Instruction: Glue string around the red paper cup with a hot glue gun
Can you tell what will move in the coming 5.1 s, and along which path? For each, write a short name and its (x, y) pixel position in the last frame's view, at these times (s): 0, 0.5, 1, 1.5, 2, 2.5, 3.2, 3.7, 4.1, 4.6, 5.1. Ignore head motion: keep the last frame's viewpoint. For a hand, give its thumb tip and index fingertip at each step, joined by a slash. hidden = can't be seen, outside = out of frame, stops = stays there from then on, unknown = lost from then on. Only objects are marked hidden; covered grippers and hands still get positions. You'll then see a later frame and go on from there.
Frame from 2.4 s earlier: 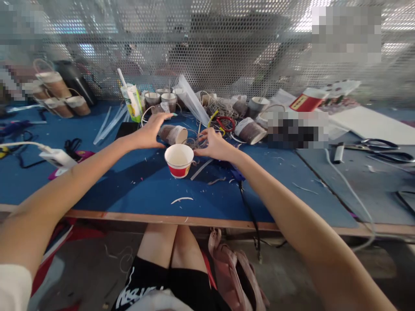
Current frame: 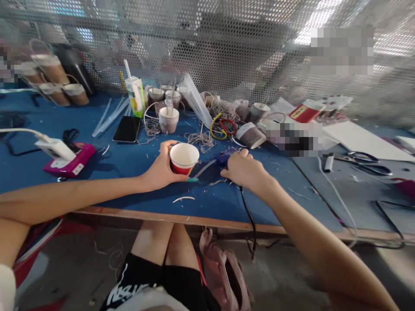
red paper cup: (184, 161) (172, 145) (176, 148) stops
blue hot glue gun: (226, 158) (252, 129) (228, 141) stops
left hand: (189, 178)/(175, 143) (179, 150)/(177, 138) (181, 154)/(179, 142) (181, 154)/(179, 141) (183, 154)/(180, 141) (183, 155)/(180, 141) stops
right hand: (223, 170)/(232, 164) (236, 136)/(237, 145) (208, 146)/(211, 156) (202, 150)/(213, 162) (200, 151)/(214, 167) (201, 151)/(215, 165) (201, 151)/(216, 166) (205, 153)/(216, 165) (206, 153)/(216, 163) (206, 153)/(214, 162) (207, 153)/(217, 165)

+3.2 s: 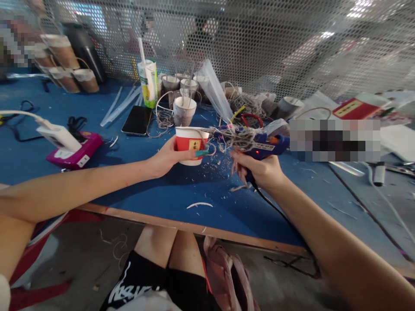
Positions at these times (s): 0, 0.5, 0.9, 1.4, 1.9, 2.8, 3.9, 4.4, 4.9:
red paper cup: (192, 146) (192, 145) (191, 145) (190, 145) (190, 145) (190, 145) (185, 141) stops
blue hot glue gun: (261, 145) (261, 144) (261, 144) (262, 144) (261, 144) (262, 145) (272, 169) stops
left hand: (200, 154)/(197, 138) (199, 153)/(198, 138) (197, 153)/(196, 137) (199, 156)/(199, 138) (199, 157)/(199, 138) (197, 156)/(198, 138) (198, 155)/(190, 134) stops

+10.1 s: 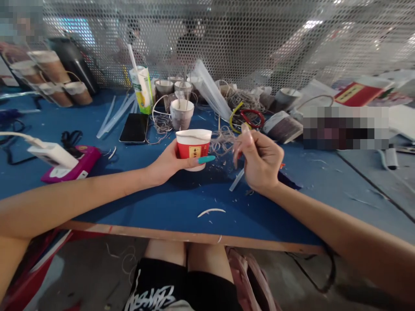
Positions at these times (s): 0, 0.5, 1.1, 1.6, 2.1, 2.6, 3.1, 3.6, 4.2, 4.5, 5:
red paper cup: (194, 149) (198, 152) (194, 148) (194, 148) (196, 150) (200, 153) (201, 154) (189, 141) (185, 140) (187, 140) (190, 144)
blue hot glue gun: (286, 179) (286, 179) (286, 179) (286, 179) (286, 179) (286, 179) (286, 179) (286, 179) (262, 160) (264, 137) (277, 135)
tangled twine string: (222, 144) (228, 142) (230, 138) (231, 138) (232, 139) (233, 140) (233, 140) (224, 143) (220, 145) stops
left hand: (203, 161)/(197, 142) (205, 166)/(199, 143) (206, 163)/(195, 141) (205, 163)/(195, 140) (203, 166)/(197, 142) (204, 171)/(202, 145) (202, 172)/(203, 147) (200, 158)/(191, 131) (203, 156)/(191, 134) (202, 155)/(194, 134) (204, 158)/(197, 139)
right hand: (244, 135)/(237, 155) (255, 127)/(241, 148) (262, 126)/(248, 147) (263, 125)/(248, 146) (256, 127)/(244, 148) (249, 128)/(239, 150) (244, 129)/(236, 149) (244, 149)/(235, 134) (270, 171)/(274, 161) (265, 149)/(270, 139) (235, 143)/(250, 158)

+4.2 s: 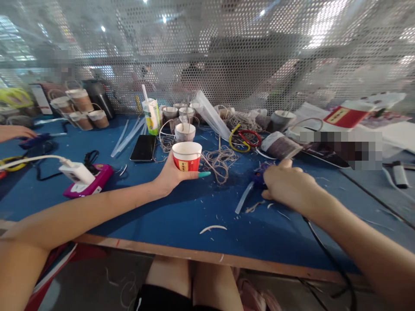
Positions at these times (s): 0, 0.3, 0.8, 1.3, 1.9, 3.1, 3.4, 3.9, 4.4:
blue hot glue gun: (261, 177) (259, 156) (264, 156) (255, 166) stops
right hand: (269, 188)/(272, 179) (261, 167)/(265, 158) (229, 163)/(244, 176) (222, 171)/(235, 188) (220, 171)/(239, 190) (222, 172)/(239, 186) stops

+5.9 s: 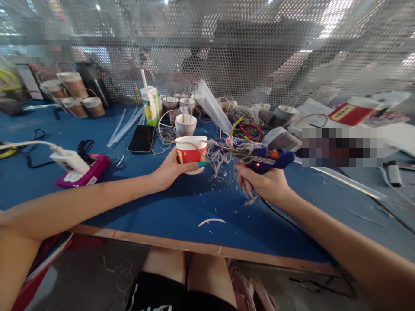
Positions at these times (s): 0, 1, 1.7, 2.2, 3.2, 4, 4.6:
blue hot glue gun: (263, 157) (263, 156) (263, 154) (262, 154) (257, 172) (262, 177) hidden
left hand: (204, 164)/(199, 149) (202, 163)/(196, 148) (202, 164)/(196, 148) (202, 164)/(195, 148) (202, 163)/(192, 141) (203, 164)/(191, 146) (205, 170)/(194, 147)
right hand: (231, 166)/(246, 181) (233, 165)/(248, 181) (238, 166)/(250, 182) (236, 165)/(250, 179) (240, 172)/(269, 169) (200, 168)/(215, 177) (226, 146)/(224, 163)

